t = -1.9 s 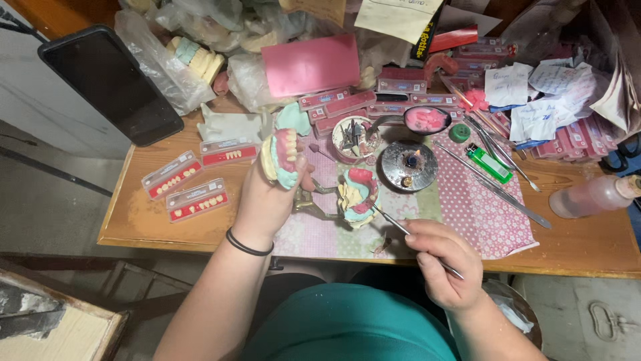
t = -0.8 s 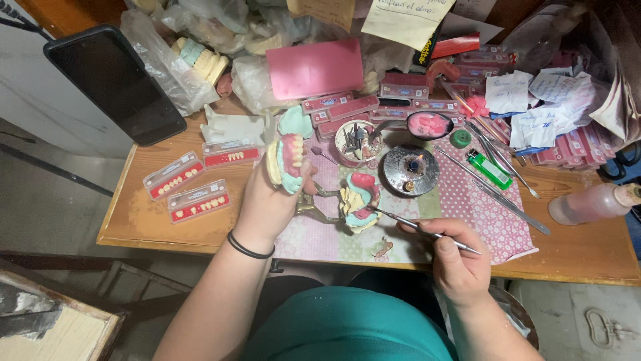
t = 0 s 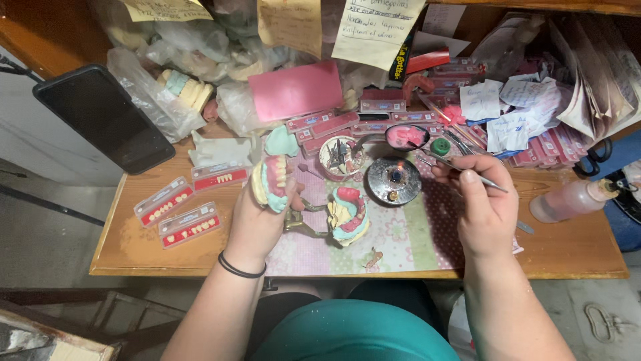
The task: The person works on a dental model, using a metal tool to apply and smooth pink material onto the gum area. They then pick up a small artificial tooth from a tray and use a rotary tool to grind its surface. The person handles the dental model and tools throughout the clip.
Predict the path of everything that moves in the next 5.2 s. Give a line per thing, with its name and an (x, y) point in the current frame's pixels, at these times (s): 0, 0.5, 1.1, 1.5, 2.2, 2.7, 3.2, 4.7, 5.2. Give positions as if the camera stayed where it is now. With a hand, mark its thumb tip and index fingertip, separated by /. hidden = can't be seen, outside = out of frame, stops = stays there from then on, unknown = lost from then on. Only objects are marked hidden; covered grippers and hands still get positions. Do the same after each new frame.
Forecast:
metal wax spatula: (457, 167) (453, 165) (464, 172) (451, 165) (455, 162) (458, 167) (458, 167) (410, 253) (411, 244)
left hand: (293, 181)/(293, 172) (295, 181)/(294, 174) (292, 180)/(292, 171) (292, 180)/(292, 172) (294, 183)/(295, 178) (294, 181)/(295, 179) (293, 181)/(296, 182) (291, 185)/(295, 190) (293, 184)/(292, 189)
right hand: (466, 170)/(457, 163) (461, 167)/(450, 159) (478, 173)/(464, 163) (460, 173)/(451, 162) (474, 167)/(459, 154) (472, 166)/(455, 155) (469, 171)/(457, 158) (426, 265)/(415, 254) (430, 255)/(420, 245)

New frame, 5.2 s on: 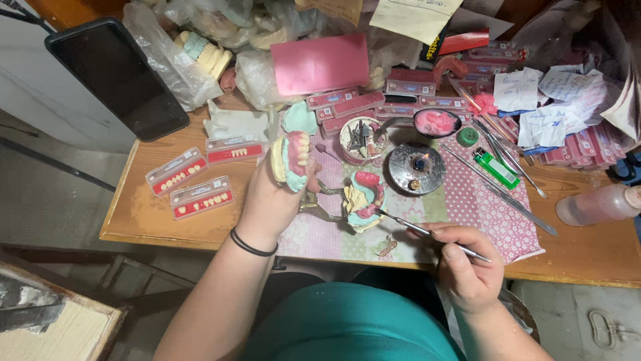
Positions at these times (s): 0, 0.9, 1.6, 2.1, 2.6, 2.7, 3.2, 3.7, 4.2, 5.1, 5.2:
dental models on a metal articulator: (317, 193) (319, 192) (316, 193) (276, 198) (271, 197) (270, 197) (268, 200) (299, 191) (313, 183) stops
metal wax spatula: (433, 236) (461, 204) (466, 183) stops
round metal alcohol burner: (416, 168) (422, 154) stops
small artificial tooth: hidden hidden hidden hidden hidden hidden hidden (391, 197) (382, 205) (360, 218) (361, 218)
left hand: (313, 164)/(311, 169) (311, 160)/(311, 152) (306, 162)/(317, 183) (257, 161)/(262, 156) (256, 162)/(264, 157) (256, 162)/(265, 158) (254, 161)/(270, 161) (288, 146)/(294, 153) (314, 142)/(315, 154) (316, 147)/(314, 152) (316, 148)/(314, 152)
right hand: (450, 249)/(439, 238) (512, 179)/(488, 189) (479, 198)/(471, 187) (387, 189)/(375, 178) (293, 146)/(300, 155) (295, 148)/(304, 158) (299, 152)/(301, 147) (396, 196)/(396, 188) (384, 209)/(387, 197) (359, 224)/(359, 213) (359, 224)/(359, 213)

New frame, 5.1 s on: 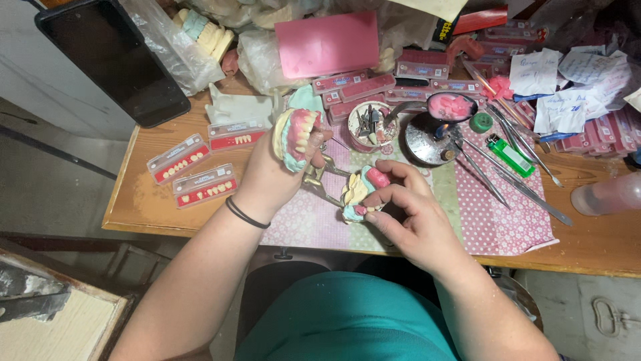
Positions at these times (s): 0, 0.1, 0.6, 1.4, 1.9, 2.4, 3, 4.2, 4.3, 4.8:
left hand: (323, 135)/(321, 141) (323, 137)/(321, 141) (323, 135)/(319, 138) (321, 132)/(320, 136) (321, 133)/(319, 138) (321, 133)/(317, 138) (322, 133)/(320, 138) (320, 132)/(318, 139) (320, 132)/(319, 139) (333, 155)/(312, 116)
right hand: (367, 216)/(367, 204) (367, 216)/(367, 204) (364, 218)/(367, 202) (365, 217)/(366, 206) (365, 217)/(366, 205) (363, 218)/(366, 205) (363, 218)/(365, 204) (363, 217)/(366, 206) (363, 217)/(366, 206) (366, 226)/(373, 171)

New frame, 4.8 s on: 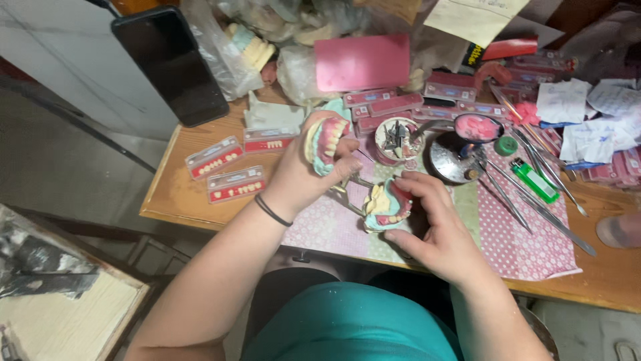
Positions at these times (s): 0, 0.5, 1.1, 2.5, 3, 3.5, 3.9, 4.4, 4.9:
dental models on a metal articulator: (349, 180) (345, 181) (383, 157) (368, 238) (367, 237) (369, 239) (369, 242) (366, 244) (366, 248)
metal wax spatula: (505, 199) (505, 199) (512, 206) (553, 189) (531, 178) (532, 230) (522, 232) (525, 230) (504, 240)
left hand: (362, 163)/(345, 126) (354, 137)/(331, 106) (407, 118)/(393, 65) (429, 199)/(420, 173) (427, 192)/(427, 171) (435, 198)/(441, 175) (436, 204)/(443, 177) (429, 205)/(440, 176) (426, 212)/(437, 184)
right hand: (387, 235)/(398, 183) (460, 216)/(473, 192) (510, 216)/(492, 209) (523, 176)/(504, 165) (523, 180)/(498, 160) (501, 228)/(491, 224) (485, 225)/(476, 224) (481, 217)/(469, 219) (465, 224)/(457, 222)

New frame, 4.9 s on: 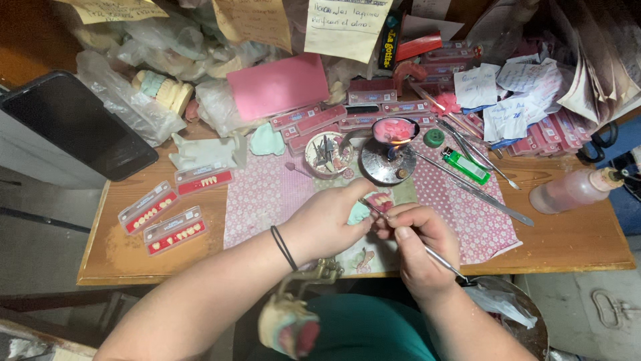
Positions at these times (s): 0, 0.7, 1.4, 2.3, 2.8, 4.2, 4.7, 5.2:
metal wax spatula: (421, 246) (413, 248) (412, 244) (402, 251) (429, 243) (411, 244) stops
right hand: (402, 229)/(395, 227) (402, 238)/(394, 236) (400, 231)/(392, 233) (393, 235)/(384, 238) (416, 227)/(408, 232) (400, 229)/(389, 230) stops

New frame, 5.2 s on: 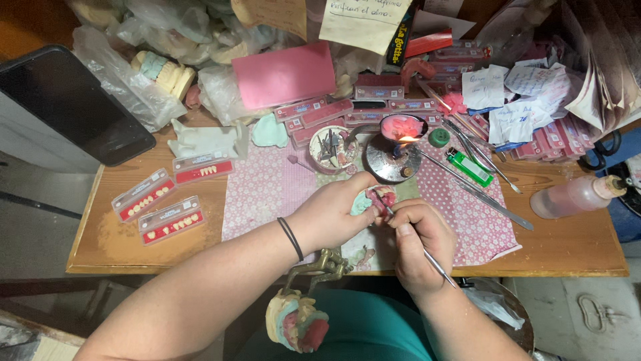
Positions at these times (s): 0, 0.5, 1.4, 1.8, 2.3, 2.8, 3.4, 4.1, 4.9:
metal wax spatula: (415, 240) (405, 250) (414, 245) (423, 248) (424, 250) (418, 247) (441, 244) (402, 212) (468, 134)
left hand: (378, 210)/(380, 190) (375, 209)/(379, 186) (375, 210)/(381, 190) (377, 210)/(381, 189) (373, 213)/(380, 188) (375, 212)/(381, 189) (382, 210)/(381, 187) (372, 222)/(379, 182) (384, 219)/(380, 188)
right hand: (402, 223)/(391, 226) (393, 230)/(383, 234) (399, 230)/(389, 231) (410, 235)/(398, 237) (414, 234)/(405, 237) (410, 229)/(400, 232) (419, 220)/(409, 221) (374, 212)/(388, 203) (424, 117)/(450, 114)

